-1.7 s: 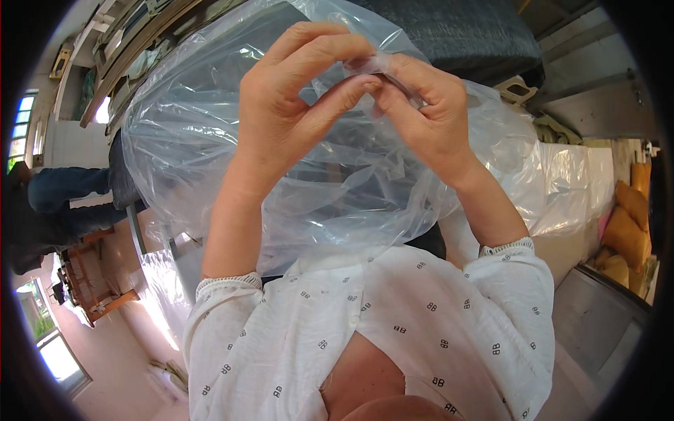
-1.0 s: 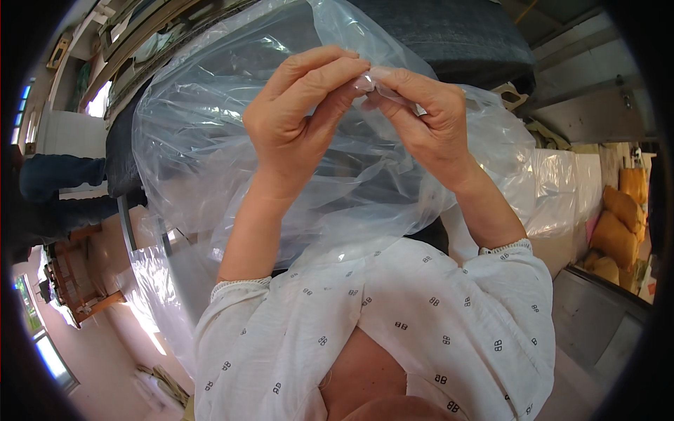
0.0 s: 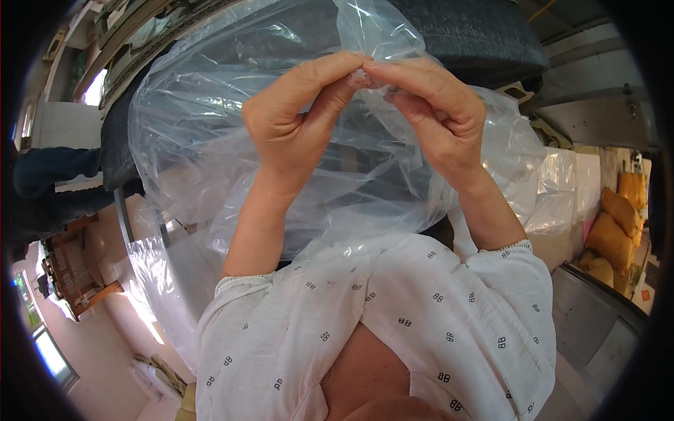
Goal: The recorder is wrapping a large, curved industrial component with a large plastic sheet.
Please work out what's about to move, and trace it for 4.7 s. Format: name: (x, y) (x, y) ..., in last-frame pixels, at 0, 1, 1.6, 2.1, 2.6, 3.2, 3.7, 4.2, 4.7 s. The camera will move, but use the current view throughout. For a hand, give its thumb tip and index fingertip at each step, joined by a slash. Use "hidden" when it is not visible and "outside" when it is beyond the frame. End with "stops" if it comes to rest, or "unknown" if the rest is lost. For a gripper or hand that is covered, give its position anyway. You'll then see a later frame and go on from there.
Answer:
large clear plastic sheet: (326, 163) (266, 176) (363, 87) (341, 102) (299, 142) (283, 185) (295, 182) (320, 156) (381, 144)
left hand: (357, 79)/(357, 59) (58, 321)/(60, 324) (106, 139)/(104, 139) (100, 154)/(96, 154) (100, 124)/(100, 126) (93, 132)/(95, 133) (94, 125)/(95, 127) (98, 121)/(98, 122) (111, 99)/(111, 100)
right hand: (401, 99)/(380, 74) (486, 83)/(477, 73) (569, 42)/(575, 42) (516, 29)/(520, 19) (470, 18)/(462, 24) (469, 161)/(439, 146) (393, 160)/(384, 155) (535, 160)/(523, 122) (625, 166)/(632, 155)

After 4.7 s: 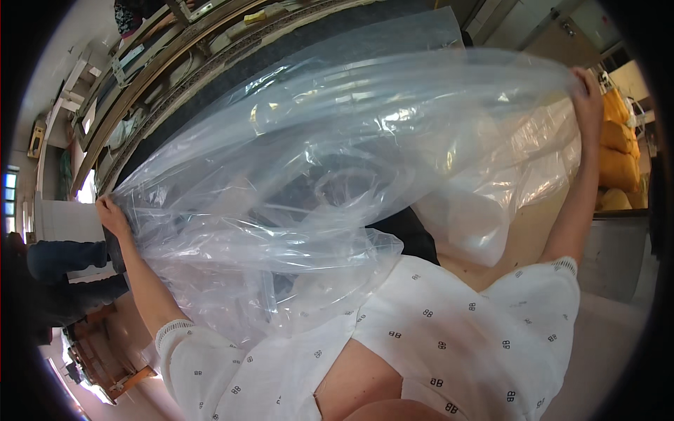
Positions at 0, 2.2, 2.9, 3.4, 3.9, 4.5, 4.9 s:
large clear plastic sheet: (305, 179) (266, 201) (258, 188) (263, 188) (270, 180) (299, 170) (307, 163)
left hand: (104, 199)/(104, 199) (96, 220)/(97, 221) (102, 192)/(102, 193) (99, 199)/(101, 204) (96, 211)/(100, 214) (157, 133)/(155, 132) (213, 125)/(211, 129)
right hand: (567, 80)/(569, 64) outside outside outside outside (417, 15)/(416, 24) (385, 47)/(387, 35)

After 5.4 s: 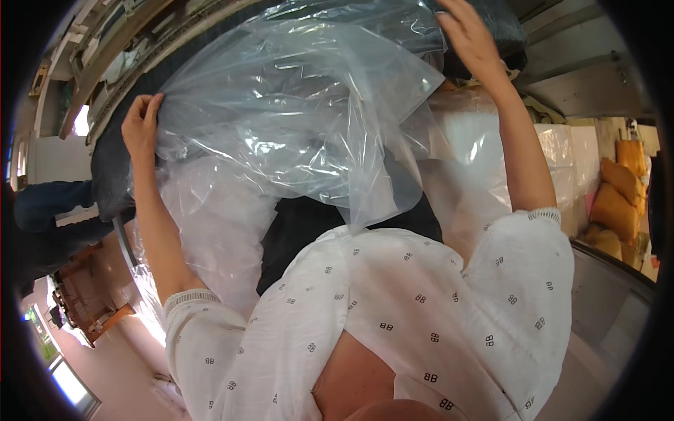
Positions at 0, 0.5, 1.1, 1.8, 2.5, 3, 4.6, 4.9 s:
large clear plastic sheet: (290, 132) (300, 127) (305, 108) (308, 132) (270, 98) (275, 92) (303, 108) (271, 131)
left hand: (167, 90)/(161, 98) (168, 88)/(163, 95) (165, 95)/(160, 104) (181, 204)/(177, 199) (141, 65)/(144, 67) (147, 62)/(140, 78) (207, 217)/(208, 213) (221, 210)/(224, 205)
right hand: (457, 21)/(455, 7) (418, 98)/(414, 76) outside outside outside outside outside outside

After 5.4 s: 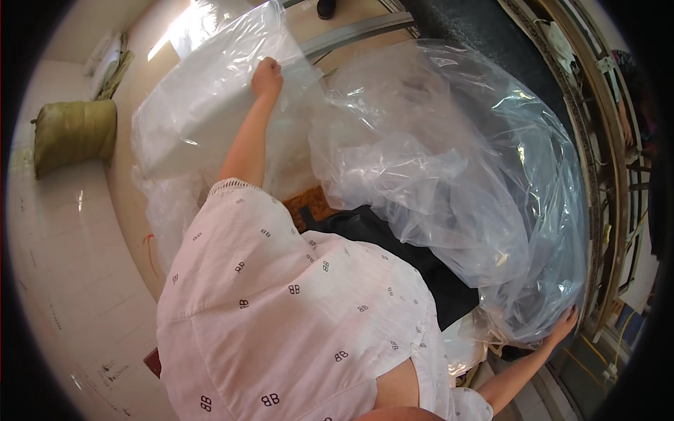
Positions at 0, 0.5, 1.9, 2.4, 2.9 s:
large clear plastic sheet: (221, 100) (210, 107) hidden (516, 334) outside
left hand: (278, 66)/(272, 64) (233, 63)/(238, 61) (454, 397)/(474, 414) outside outside
right hand: (570, 309)/(577, 306) (616, 282)/(623, 264) (386, 172)/(387, 124) outside outside

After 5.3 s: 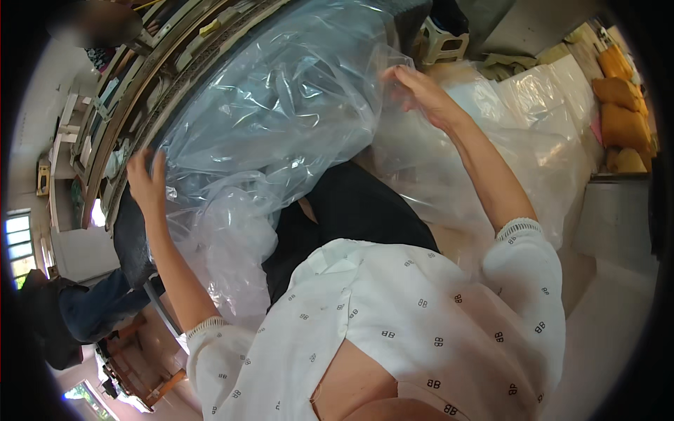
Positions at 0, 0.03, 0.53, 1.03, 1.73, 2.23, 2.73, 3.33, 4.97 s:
large clear plastic sheet: (269, 132) (264, 139) (280, 191) (266, 187) (279, 161) (334, 152) (338, 136) (345, 143) (219, 247)
large clear plastic sheet: (463, 179) (447, 174) (403, 176) (398, 178) (443, 189) (446, 152) (444, 151) (446, 171) (390, 213)
left hand: (157, 154)/(148, 150) (157, 172)/(151, 170) (214, 277)/(217, 277) (257, 86)/(263, 82) (248, 47)/(249, 46) (346, 56)/(350, 50) (360, 51)/(364, 39) (353, 42)/(360, 40) (97, 239)/(100, 241)
right hand: (398, 70)/(387, 77) (389, 71)/(379, 79) (349, 175)/(346, 171) (390, 202)/(385, 199) (427, 146)/(423, 143) (416, 49)/(422, 66) (381, 68)/(394, 88) (392, 91)/(391, 96) (569, 210)/(571, 208)

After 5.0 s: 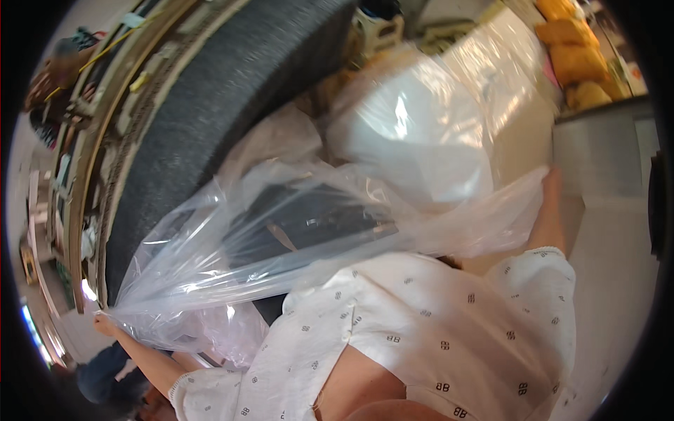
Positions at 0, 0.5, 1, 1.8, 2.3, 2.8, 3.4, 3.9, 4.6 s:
large clear plastic sheet: (211, 284) (225, 300) (232, 325) (233, 272) (212, 276) (196, 291) (193, 266) (188, 262) (188, 239)
large clear plastic sheet: (369, 226) (335, 134) (284, 140) (284, 92) (297, 82) (278, 89) (317, 57) (357, 126) (461, 125)
left hand: (95, 313)/(98, 313) (135, 351)/(138, 351) (121, 340)/(119, 339) (105, 310)/(107, 311) (107, 300)/(109, 301) (109, 313)/(111, 313) (110, 295)/(110, 295) (110, 299)/(111, 298) (112, 303)/(111, 303)
right hand: (549, 167)/(550, 164) outside outside (274, 198)/(253, 172) (261, 221)/(250, 214) (265, 230)/(259, 228) (270, 193)/(259, 171) outside unknown

